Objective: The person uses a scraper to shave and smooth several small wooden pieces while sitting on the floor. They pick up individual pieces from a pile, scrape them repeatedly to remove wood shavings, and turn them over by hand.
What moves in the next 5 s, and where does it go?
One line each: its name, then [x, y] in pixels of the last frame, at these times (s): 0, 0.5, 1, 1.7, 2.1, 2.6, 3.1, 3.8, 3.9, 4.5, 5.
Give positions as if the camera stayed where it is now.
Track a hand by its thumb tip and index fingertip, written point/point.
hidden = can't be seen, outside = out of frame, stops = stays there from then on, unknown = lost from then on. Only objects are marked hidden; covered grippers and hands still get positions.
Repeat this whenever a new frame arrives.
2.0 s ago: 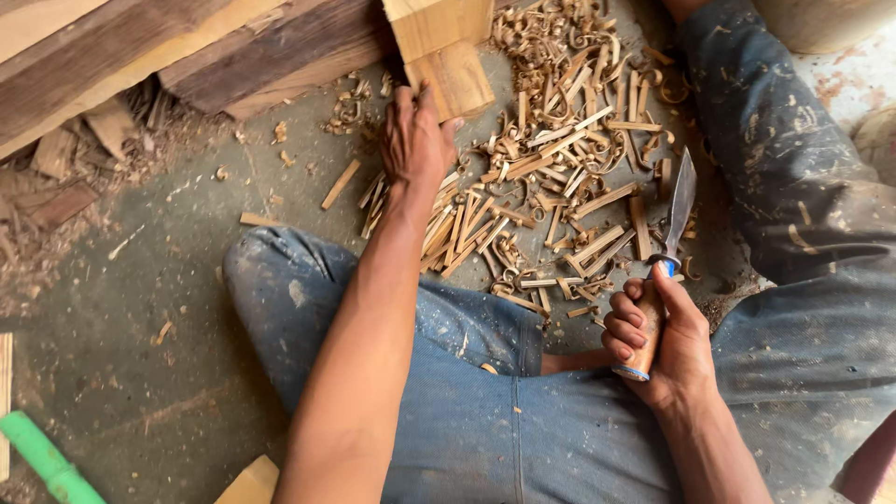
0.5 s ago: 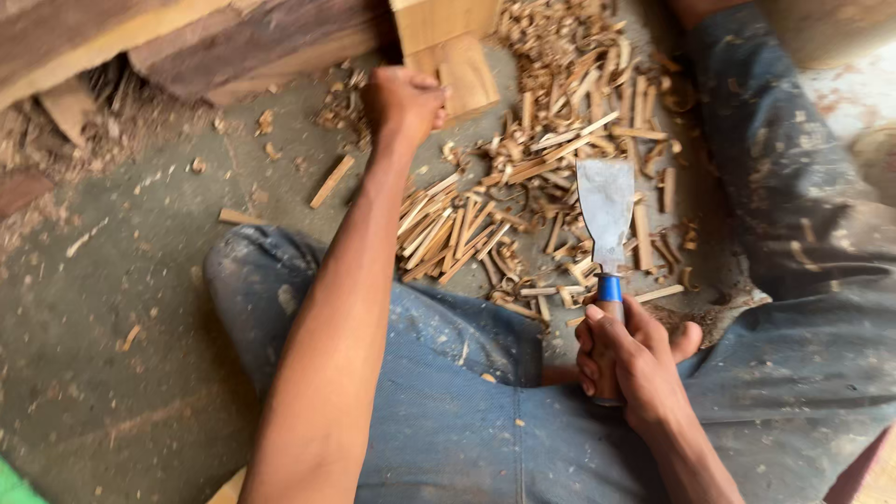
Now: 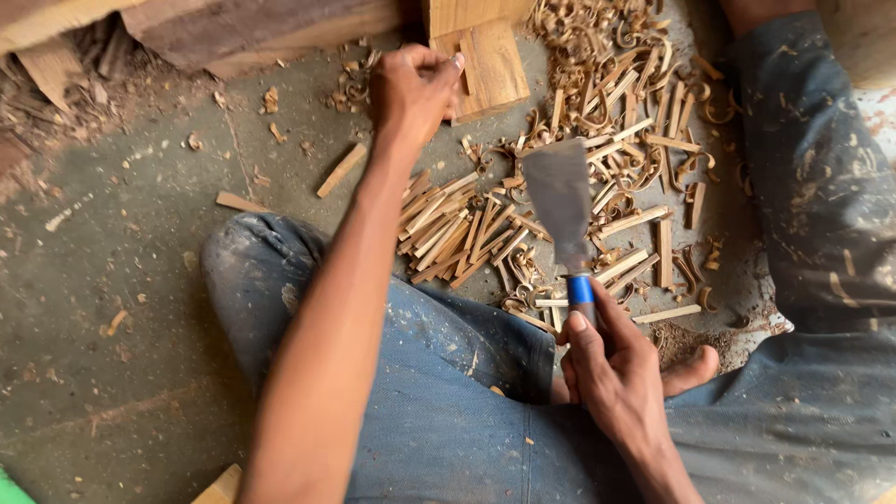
metal scraper with wooden handle and blue collar: [578, 277] [496, 233] [494, 217] [483, 131] [550, 215] [601, 216] [595, 219] [492, 204] [486, 202] [483, 142] [632, 269]
small thin wooden strip: [468, 67] [468, 76] [468, 76] [468, 76] [468, 76] [534, 89] [465, 66] [452, 53] stops
left hand: [453, 62]/[449, 70] [478, 244]/[487, 184] [476, 226]/[485, 177] [461, 142]/[485, 99] [478, 168]/[473, 142] [503, 101]/[520, 101] [458, 72]/[455, 74] [465, 215]/[469, 166] [464, 209]/[469, 167] [471, 143]/[477, 108] [466, 97]/[457, 92]
right hand: [577, 318]/[588, 275] [503, 257]/[502, 237] [504, 234]/[494, 226] [489, 155]/[486, 190] [561, 235]/[548, 263] [613, 238]/[589, 256] [605, 240]/[587, 264] [499, 223]/[481, 233] [494, 218]/[478, 234] [486, 162]/[483, 197] [640, 300]/[612, 312]

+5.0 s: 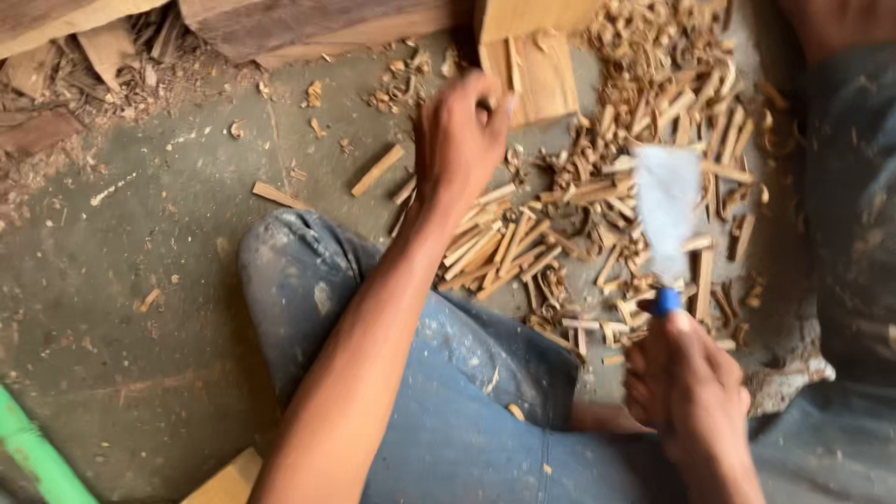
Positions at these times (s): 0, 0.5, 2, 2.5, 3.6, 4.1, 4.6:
metal scraper with wooden handle and blue collar: [668, 288] [736, 308] [773, 302] [769, 293] [757, 290] [756, 297] [756, 305]
small thin wooden strip: [514, 66] [512, 164] hidden hidden hidden hidden hidden
small thin wooden strip: hidden hidden hidden [595, 84] [601, 244] [548, 208] [515, 185]
left hand: [505, 103]/[495, 98] [467, 170]/[472, 149] [593, 201]/[598, 187] [611, 91]/[613, 94] [604, 251]/[589, 215] [516, 233]/[507, 207] [507, 206]/[502, 195]
right hand: [675, 321]/[644, 331] [752, 337]/[696, 318] [775, 333]/[737, 302] [770, 327]/[734, 300] [749, 335]/[716, 290] [798, 211]/[767, 196] outside

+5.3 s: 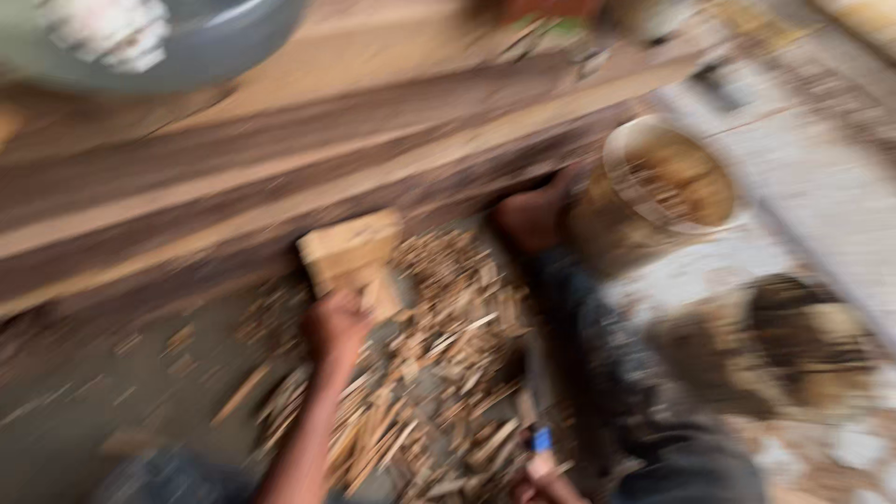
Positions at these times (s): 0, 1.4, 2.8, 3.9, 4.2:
metal scraper with wooden handle and blue collar: [539, 427] [433, 406] [380, 379] [377, 356] [391, 373]
left hand: [373, 313]/[359, 311] [350, 269]/[345, 272] [342, 277]/[339, 276] [369, 363]/[363, 316] [374, 362]/[366, 332]
right hand: [568, 416]/[551, 389] [428, 457]/[445, 407] [385, 400]/[393, 380] [381, 365]/[390, 407] [398, 387]/[408, 431]

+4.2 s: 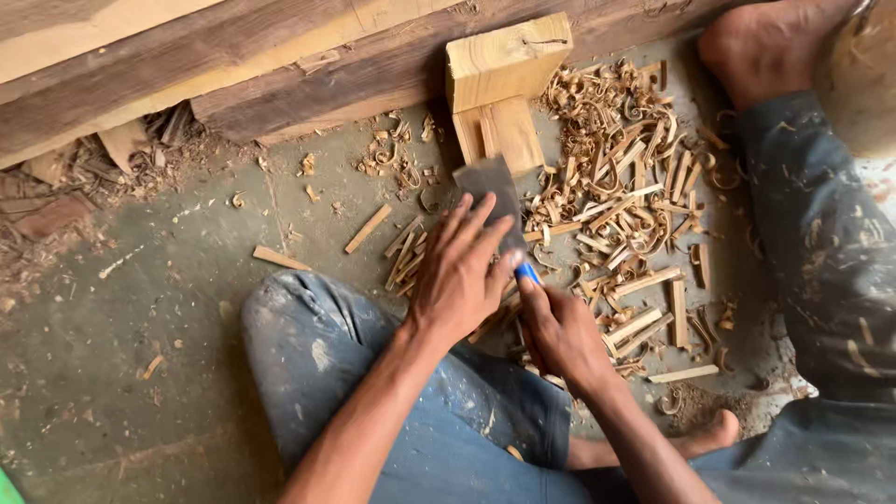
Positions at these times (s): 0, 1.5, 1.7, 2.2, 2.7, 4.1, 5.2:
metal scraper with wooden handle and blue collar: [522, 263] [612, 320] [613, 321] [610, 320] [612, 319] [530, 282] [524, 276]
small thin wooden strip: [489, 136] [598, 281] [604, 295] [565, 303] [548, 300] [480, 146] [480, 146]
left hand: [506, 248]/[501, 212] [580, 290]/[589, 257] [589, 300]/[588, 264] [555, 294]/[538, 268] [531, 282]/[533, 283] [502, 280]/[507, 231] [499, 266]/[505, 221]
right hand: [529, 281]/[532, 328] [619, 342]/[589, 381] [619, 345]/[587, 377] [616, 346]/[585, 374] [617, 342]/[588, 373] [542, 303]/[533, 345] [529, 284]/[529, 326]

